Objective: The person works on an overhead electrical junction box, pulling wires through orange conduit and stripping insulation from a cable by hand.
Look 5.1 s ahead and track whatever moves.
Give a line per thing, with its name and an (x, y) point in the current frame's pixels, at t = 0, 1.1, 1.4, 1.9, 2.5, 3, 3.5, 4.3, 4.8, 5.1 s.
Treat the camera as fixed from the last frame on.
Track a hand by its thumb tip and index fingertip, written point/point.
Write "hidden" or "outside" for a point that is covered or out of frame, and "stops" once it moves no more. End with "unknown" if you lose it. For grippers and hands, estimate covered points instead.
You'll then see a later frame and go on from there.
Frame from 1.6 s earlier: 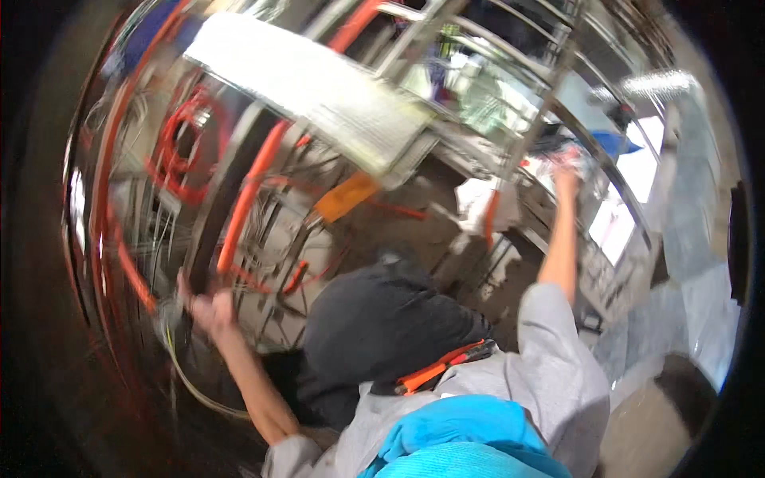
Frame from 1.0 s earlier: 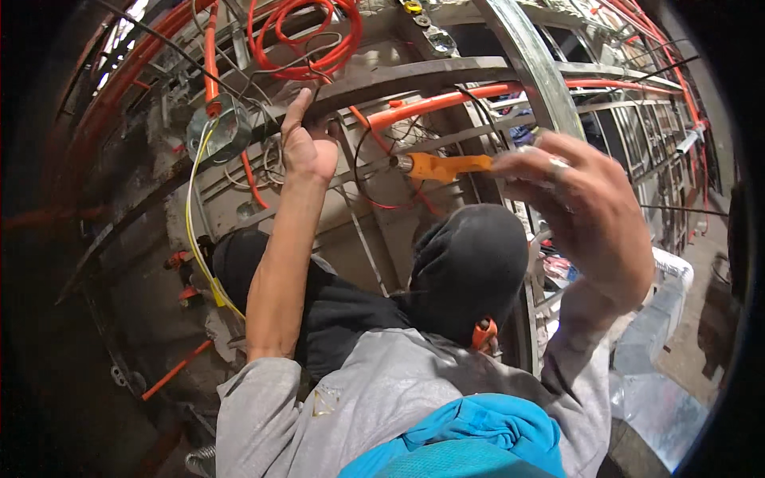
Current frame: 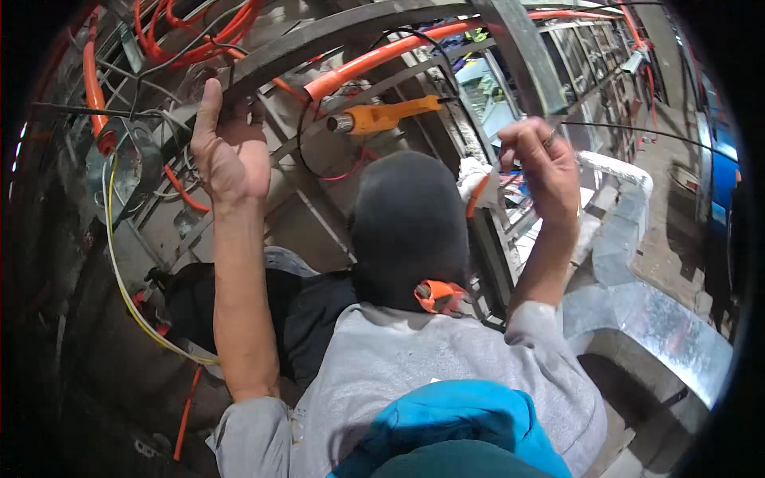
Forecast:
left hand: (206, 89)/(217, 78) (208, 93)/(221, 75) (207, 89)/(218, 78) (204, 93)/(219, 78) (198, 99)/(221, 74) (196, 100)/(219, 74) (189, 103)/(210, 80) (179, 97)/(195, 82) (178, 100)/(197, 83) (184, 94)/(203, 74)
right hand: (520, 134)/(497, 134) (293, 43)/outside (332, 106)/(291, 34) (291, 76)/(293, 65) (284, 85)/(287, 74) (263, 87)/(270, 73) (245, 96)/(252, 68) (242, 108)/(234, 89) (243, 111)/(236, 92) (244, 85)/(241, 55)

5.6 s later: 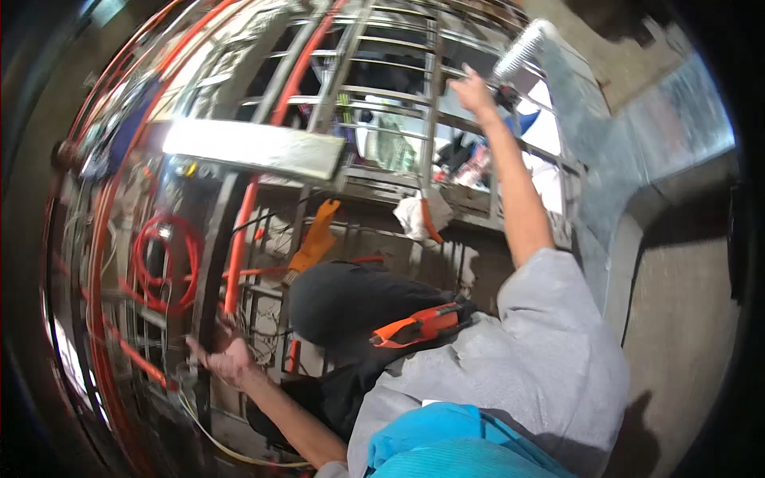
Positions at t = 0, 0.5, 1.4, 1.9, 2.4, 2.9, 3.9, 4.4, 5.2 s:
right hand: (447, 87)/(460, 71) (461, 106)/(471, 88) (173, 348)/(165, 338) (156, 339)/(150, 328) (161, 334)/(154, 320) (160, 333)/(147, 320) (162, 343)/(158, 336) stops

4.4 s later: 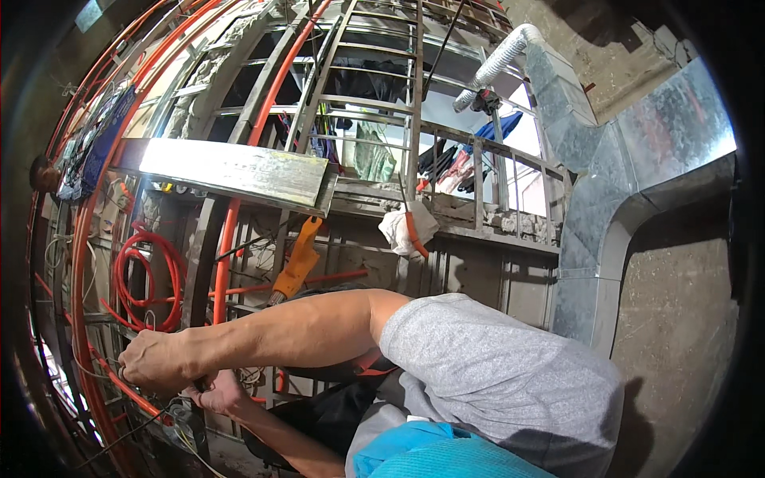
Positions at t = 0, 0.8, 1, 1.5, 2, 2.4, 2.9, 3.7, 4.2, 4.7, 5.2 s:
left hand: (180, 375)/(181, 355) (182, 369)/(182, 350) (178, 374)/(184, 353) (180, 375)/(187, 354) (190, 377)/(189, 352) (184, 382)/(181, 351) (188, 372)/(186, 342) (188, 390)/(184, 362) (187, 364)/(189, 357) (187, 352)/(191, 335) (185, 351)/(193, 338)
right hand: (153, 384)/(147, 376) (153, 387)/(150, 377) (159, 388)/(151, 380) (158, 393)/(152, 386) (161, 387)/(153, 386) (186, 406)/(182, 401) (198, 418)/(178, 414) (194, 433)/(187, 428) (89, 355)/(111, 374) (134, 344)/(132, 327) (136, 325)/(135, 306)

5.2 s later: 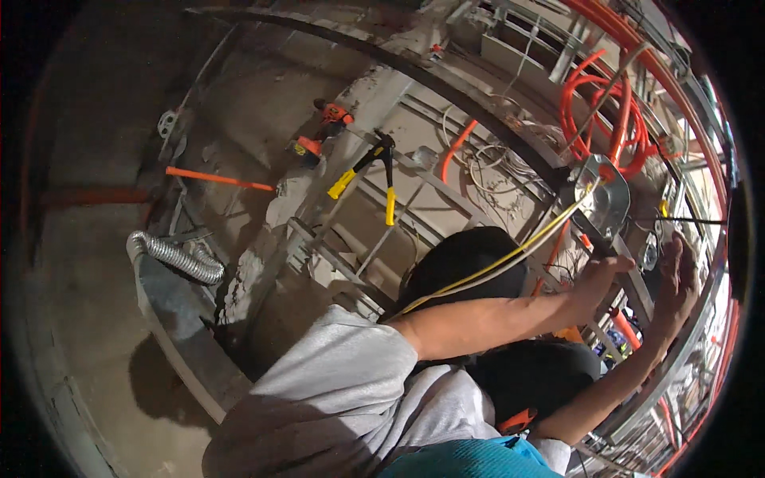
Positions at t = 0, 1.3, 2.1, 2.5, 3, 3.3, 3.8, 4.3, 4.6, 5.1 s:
left hand: (629, 260)/(628, 274) (617, 254)/(619, 255) (623, 257)/(625, 261) (634, 258)/(633, 266) (638, 262)/(633, 263) (639, 263)/(626, 250) (634, 268)/(620, 244) (623, 373)/(629, 349) (286, 234)/(302, 199) (201, 170)/(170, 167)
right hand: (679, 245)/(679, 236) (639, 309)/(651, 295) (639, 307)/(651, 291) (648, 300)/(654, 289) (651, 298)/(657, 289) (652, 298)/(660, 290) (651, 293)/(657, 286) (653, 287)/(655, 283) (659, 293)/(664, 288) (658, 300)/(678, 280)

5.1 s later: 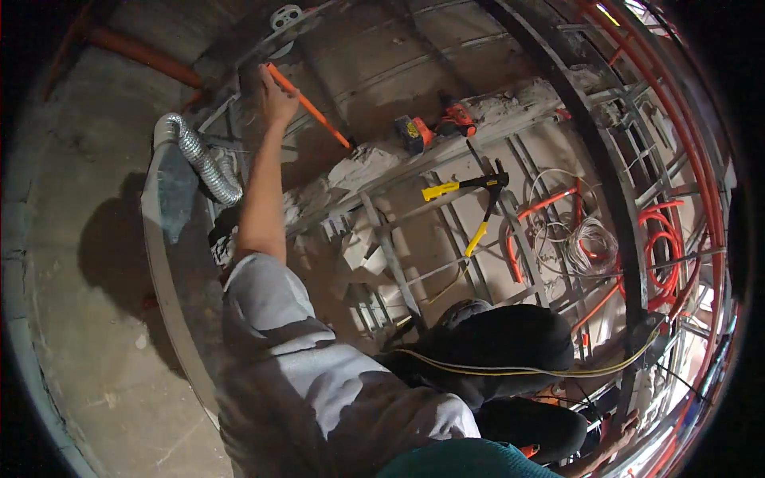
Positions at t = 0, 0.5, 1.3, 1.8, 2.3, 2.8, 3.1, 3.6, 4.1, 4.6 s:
left hand: (297, 89)/(262, 65) (296, 43)/(275, 28) (586, 241)/(600, 211) (608, 442)/(625, 441) (615, 412)/(637, 408) (624, 399)/(642, 379) (618, 408)/(637, 388) (619, 411)/(638, 391) (605, 424)/(615, 415) (598, 398)/(601, 393)
right hand: (621, 416)/(642, 408) (623, 416)/(643, 413) (616, 420)/(630, 413) (619, 405)/(628, 406) (616, 407)/(632, 403) (546, 470)/(553, 460) (478, 455)/(472, 460) stops

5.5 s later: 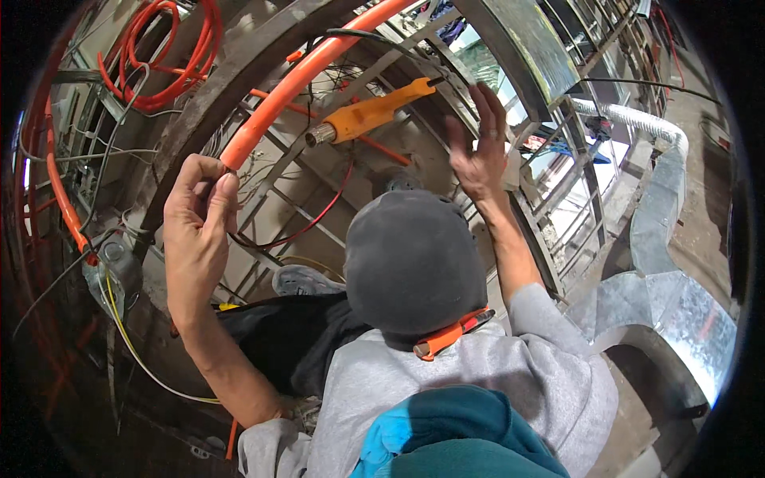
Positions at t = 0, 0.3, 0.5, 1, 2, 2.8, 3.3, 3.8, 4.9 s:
orange heat gun with black cord: (371, 114) (366, 119) (374, 118) (331, 160) (343, 168) (335, 141) (350, 144) (350, 143) (364, 142)
orange rigid conduit pipe: (299, 78) (317, 78) (310, 90) (304, 81) (329, 70) (324, 51) (324, 42) (323, 43) (311, 52)
left hand: (233, 173)/(232, 182) (240, 178)/(241, 190) (244, 180)/(244, 192) (258, 180)/(252, 174) (286, 202)/(255, 174) (259, 149)/(234, 128) (240, 142)/(215, 117) (254, 125)/(220, 107) (250, 134)/(205, 111)
right hand: (447, 121)/(477, 86) (397, 81)/(395, 62) (469, 63)/(447, 54) (588, 59)/(465, 11) (474, 27)/(398, 21) (570, 42)/(510, 13) (531, 34)/(467, 22) (555, 20)/outside (565, 93)/(528, 81)

